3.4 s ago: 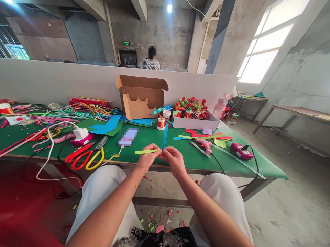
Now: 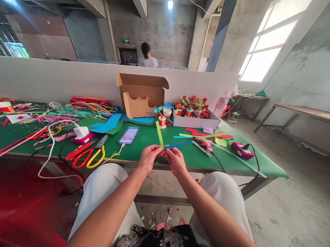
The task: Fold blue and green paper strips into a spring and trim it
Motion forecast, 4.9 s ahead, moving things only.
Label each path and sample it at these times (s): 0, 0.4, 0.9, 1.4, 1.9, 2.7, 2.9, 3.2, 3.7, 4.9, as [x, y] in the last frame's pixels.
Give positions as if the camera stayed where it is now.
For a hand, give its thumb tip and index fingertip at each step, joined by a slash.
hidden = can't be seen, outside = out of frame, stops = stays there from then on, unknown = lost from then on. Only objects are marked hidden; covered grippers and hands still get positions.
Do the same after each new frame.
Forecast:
blue and green folded paper strips: [163, 148] [163, 148] [163, 148] [166, 146] [164, 148] [163, 149] [163, 148] [164, 148] [161, 149] [167, 208]
left hand: [165, 147]/[163, 148] [165, 148]/[163, 149] [166, 149]/[164, 149] [166, 148]/[165, 146] [165, 147]/[161, 149] [164, 147]/[161, 150] [165, 148]/[163, 151] [166, 148]/[163, 151] [163, 149]/[160, 153] [172, 208]/[164, 208]
right hand: [165, 148]/[165, 148] [165, 148]/[165, 148] [165, 148]/[165, 148] [165, 147]/[166, 147] [164, 147]/[164, 150] [163, 149]/[166, 151] [163, 149]/[166, 151] [163, 149]/[166, 151] [160, 151]/[162, 151] [166, 212]/[168, 210]

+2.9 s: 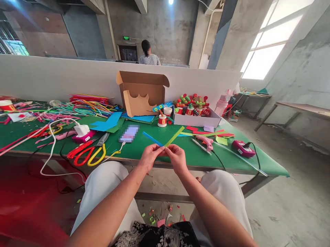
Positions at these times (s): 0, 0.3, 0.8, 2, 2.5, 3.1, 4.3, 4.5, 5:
blue and green folded paper strips: [164, 147] [165, 146] [162, 148] [168, 206] [164, 213] [164, 217] [161, 219] [164, 216] [161, 214]
left hand: [166, 147]/[164, 150] [167, 147]/[164, 149] [164, 148]/[161, 151] [173, 206]/[165, 205] [168, 213]/[164, 208] [168, 221]/[163, 215] [165, 219]/[160, 215] [167, 224]/[161, 219] [164, 215]/[159, 214]
right hand: [164, 147]/[167, 149] [164, 147]/[167, 149] [161, 150]/[163, 150] [167, 210]/[169, 208] [167, 221]/[170, 212] [166, 224]/[168, 214] [162, 220]/[162, 215] [165, 214]/[165, 212] [161, 218]/[162, 215]

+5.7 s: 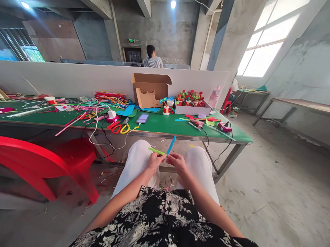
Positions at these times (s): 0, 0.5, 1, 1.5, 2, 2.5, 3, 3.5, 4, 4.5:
blue and green folded paper strips: [167, 154] [167, 154] [165, 153] [166, 153] [166, 154] [167, 151] [169, 137] [170, 117] [172, 117] [167, 117]
left hand: [168, 155]/[166, 157] [169, 154]/[166, 157] [168, 153]/[165, 155] [168, 153]/[166, 154] [168, 153]/[167, 155] [169, 152]/[168, 153] [171, 137]/[170, 138] [173, 117]/[171, 118] [174, 116]/[172, 118] [169, 116]/[168, 119]
right hand: [166, 155]/[167, 156] [167, 155]/[168, 157] [166, 154]/[167, 155] [167, 154]/[168, 154] [167, 153]/[167, 154] [168, 151]/[166, 152] [171, 135]/[168, 136] [171, 116]/[170, 117] [173, 116]/[172, 117] [168, 116]/[168, 117]

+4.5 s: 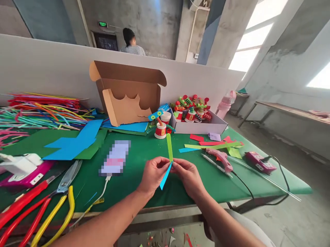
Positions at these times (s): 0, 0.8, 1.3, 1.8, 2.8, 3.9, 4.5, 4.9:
blue and green folded paper strips: [171, 163] [176, 174] [179, 186] [181, 184] [182, 178] stops
left hand: [176, 162]/[172, 163] [181, 176]/[174, 173] [184, 189]/[177, 184] [186, 187]/[179, 182] [184, 179]/[176, 179] [181, 179]/[175, 180] [183, 179]/[176, 179] [186, 180]/[179, 175]
right hand: [173, 163]/[171, 160] [181, 176]/[178, 172] [185, 188]/[181, 185] [187, 184]/[182, 182] [185, 184]/[184, 178] [185, 185]/[182, 178] [184, 184]/[182, 176] [181, 183]/[182, 178]

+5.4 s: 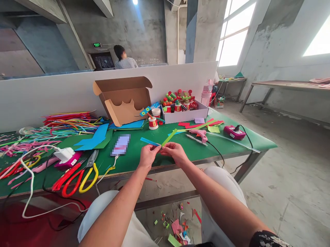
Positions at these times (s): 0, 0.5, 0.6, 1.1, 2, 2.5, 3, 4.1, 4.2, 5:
right hand: [161, 147]/[164, 148] [160, 148]/[164, 149] [160, 147]/[164, 148] [161, 146]/[163, 147] [161, 145]/[164, 145] [164, 143]/[166, 146] [164, 144]/[165, 146] [165, 142]/[164, 144] [166, 141]/[166, 143] [161, 146]/[164, 147]

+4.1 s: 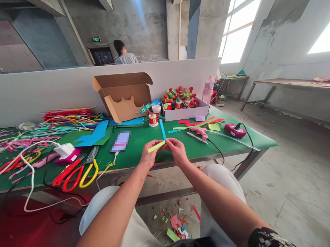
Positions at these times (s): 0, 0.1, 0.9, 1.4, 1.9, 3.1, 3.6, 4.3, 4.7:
left hand: [165, 143]/[164, 142] [166, 144]/[165, 142] [165, 143]/[162, 144] [165, 142]/[162, 144] [166, 143]/[163, 145] [160, 141]/[157, 142] [164, 142]/[161, 143] stops
right hand: [165, 139]/[165, 141] [166, 138]/[166, 141] [162, 143]/[164, 145] [162, 143]/[166, 145] [161, 144]/[163, 143] [175, 132]/[176, 136] [163, 142]/[163, 142] stops

